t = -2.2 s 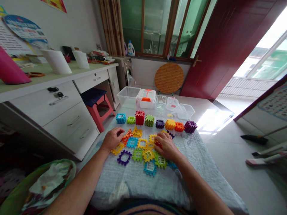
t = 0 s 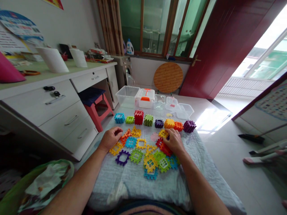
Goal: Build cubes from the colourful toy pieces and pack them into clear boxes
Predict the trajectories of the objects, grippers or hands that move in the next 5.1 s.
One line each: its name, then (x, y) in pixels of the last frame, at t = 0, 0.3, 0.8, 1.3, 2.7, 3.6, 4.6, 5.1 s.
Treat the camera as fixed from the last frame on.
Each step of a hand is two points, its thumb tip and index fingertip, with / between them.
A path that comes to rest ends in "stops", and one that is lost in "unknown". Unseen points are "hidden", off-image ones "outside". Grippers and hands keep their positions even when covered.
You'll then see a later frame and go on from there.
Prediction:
yellow square toy piece: (163, 134) (163, 134) (163, 134) (169, 129) (170, 121) stops
yellow window toy piece: (151, 162) (151, 162) (151, 162) (151, 162) (151, 162) (149, 160) (148, 142) (145, 145)
green window toy piece: (164, 163) (164, 163) (164, 163) (164, 163) (164, 163) (162, 156) (162, 142) (160, 143)
blue window toy piece: (151, 174) (151, 174) (151, 174) (151, 174) (151, 174) (151, 174) (152, 147) (152, 150)
right hand: (164, 137)/(164, 131) (163, 138)/(164, 130) (164, 138)/(164, 129) (171, 134)/(169, 124) (172, 125)/(169, 114) (163, 168)/(160, 145) (161, 142)/(158, 140) (162, 149)/(161, 143)

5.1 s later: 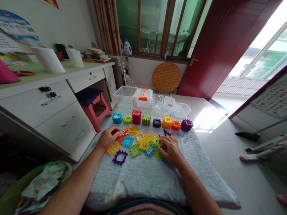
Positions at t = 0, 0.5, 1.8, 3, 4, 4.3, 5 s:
green window toy piece: (156, 142) (163, 144) (159, 143) (163, 143) (164, 144) (164, 143) (158, 142)
right hand: (159, 148)/(158, 142) (167, 137)/(165, 135) (157, 142)/(156, 140) (165, 142)/(166, 133) (168, 150)/(162, 134) (169, 150)/(162, 134) (161, 148)/(159, 136)

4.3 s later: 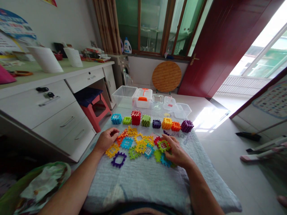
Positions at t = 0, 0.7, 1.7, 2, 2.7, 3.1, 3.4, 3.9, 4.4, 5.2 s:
green window toy piece: (164, 145) (158, 144) (149, 147) (150, 148) (125, 121) (126, 117) stops
red square toy piece: (158, 141) (158, 141) (158, 141) (158, 141) (158, 141) (158, 141) (158, 141) (158, 141) (158, 141) (173, 145)
left hand: (119, 134)/(119, 133) (119, 133)/(119, 132) (150, 157)/(151, 142) (151, 156)/(152, 144) (125, 127)/(125, 120) (126, 123)/(128, 116) (127, 123)/(129, 116) (127, 124)/(129, 117) (127, 121)/(129, 114) (142, 149)/(146, 147)
right hand: (168, 153)/(162, 136) (161, 151)/(159, 137) (161, 150)/(160, 136) (163, 148)/(162, 135) (164, 147)/(163, 136) (164, 147)/(163, 136) (163, 147)/(162, 136) (164, 147)/(163, 136) (163, 148)/(161, 139) (156, 149)/(150, 140)

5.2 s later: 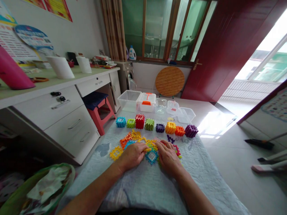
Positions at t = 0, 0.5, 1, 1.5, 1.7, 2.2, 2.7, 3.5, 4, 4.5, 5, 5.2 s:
yellow window toy piece: (146, 149) (143, 149) (143, 149) (143, 149) (143, 149) (143, 149) (144, 150) (150, 153) stops
yellow window toy piece: (116, 153) (116, 153) (116, 152) (128, 145) (136, 149) (136, 149) (143, 149) (150, 152) stops
left hand: (146, 153)/(149, 151) (134, 142)/(138, 138) (117, 157)/(118, 146) (128, 147)/(131, 144) (137, 153)/(140, 144) (136, 157)/(140, 146) (144, 158)/(147, 145) (150, 159)/(155, 140) (137, 140)/(137, 131) (130, 136)/(129, 133) stops
right hand: (160, 153)/(153, 144) (161, 154)/(159, 155) (162, 154)/(160, 154) (162, 154)/(160, 155) (162, 154)/(161, 155) (163, 154)/(161, 155) (163, 153)/(162, 155) (153, 161)/(151, 148) (151, 162)/(152, 146) (151, 160)/(149, 148) stops

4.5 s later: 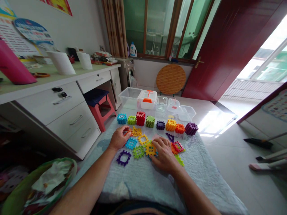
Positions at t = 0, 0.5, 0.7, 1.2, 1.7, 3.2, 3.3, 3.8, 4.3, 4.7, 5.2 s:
yellow window toy piece: (151, 149) (150, 149) (151, 149) (174, 121) stops
blue window toy piece: (152, 152) (152, 152) (152, 152) (152, 152) (152, 152) (155, 144) (156, 143) (155, 144) (156, 144) (155, 148) (152, 148)
yellow window toy piece: (150, 149) (150, 148) (151, 148) (174, 120) stops
blue square toy piece: (131, 143) (131, 143) (131, 143) (131, 143) (131, 143) (131, 143) (131, 143) (130, 142) (134, 138) (135, 133) (134, 139)
left hand: (130, 132)/(130, 129) (130, 132)/(129, 128) (130, 132)/(129, 128) (130, 132)/(129, 128) (130, 132)/(130, 129) (132, 147)/(134, 134) (131, 151)/(134, 136) (130, 151)/(135, 139) (136, 145)/(137, 134) (135, 137)/(136, 131) (135, 134)/(136, 136)
right hand: (152, 156)/(150, 144) (151, 156)/(150, 145) (152, 156)/(152, 145) (174, 125)/(175, 119) (174, 124)/(173, 119) (158, 145)/(154, 137) (159, 144)/(155, 136) (156, 141)/(154, 137) (157, 148)/(155, 136) (158, 145)/(154, 137) (158, 146)/(153, 141)

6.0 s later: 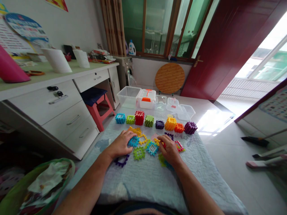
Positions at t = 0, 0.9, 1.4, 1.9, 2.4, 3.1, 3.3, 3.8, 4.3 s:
blue window toy piece: (152, 149) (154, 151) (154, 150) (150, 144) (118, 114) (121, 115) stops
blue square toy piece: (134, 142) (153, 147) (154, 149) (150, 142) (118, 113) (121, 114) stops
left hand: (132, 147)/(138, 136) (151, 153)/(157, 145) (150, 153)/(155, 147) (146, 149)/(152, 140) (117, 118)/(119, 112) (118, 118)/(122, 113) (118, 119)/(122, 114) (125, 120)/(128, 115) (133, 137)/(136, 128)
right hand: (161, 143)/(156, 140) (165, 141)/(161, 138) (165, 141)/(161, 138) (165, 141)/(161, 138) (164, 141)/(160, 139) (165, 142)/(160, 139) (165, 141)/(161, 139) (167, 139)/(164, 136) (167, 140)/(164, 136)

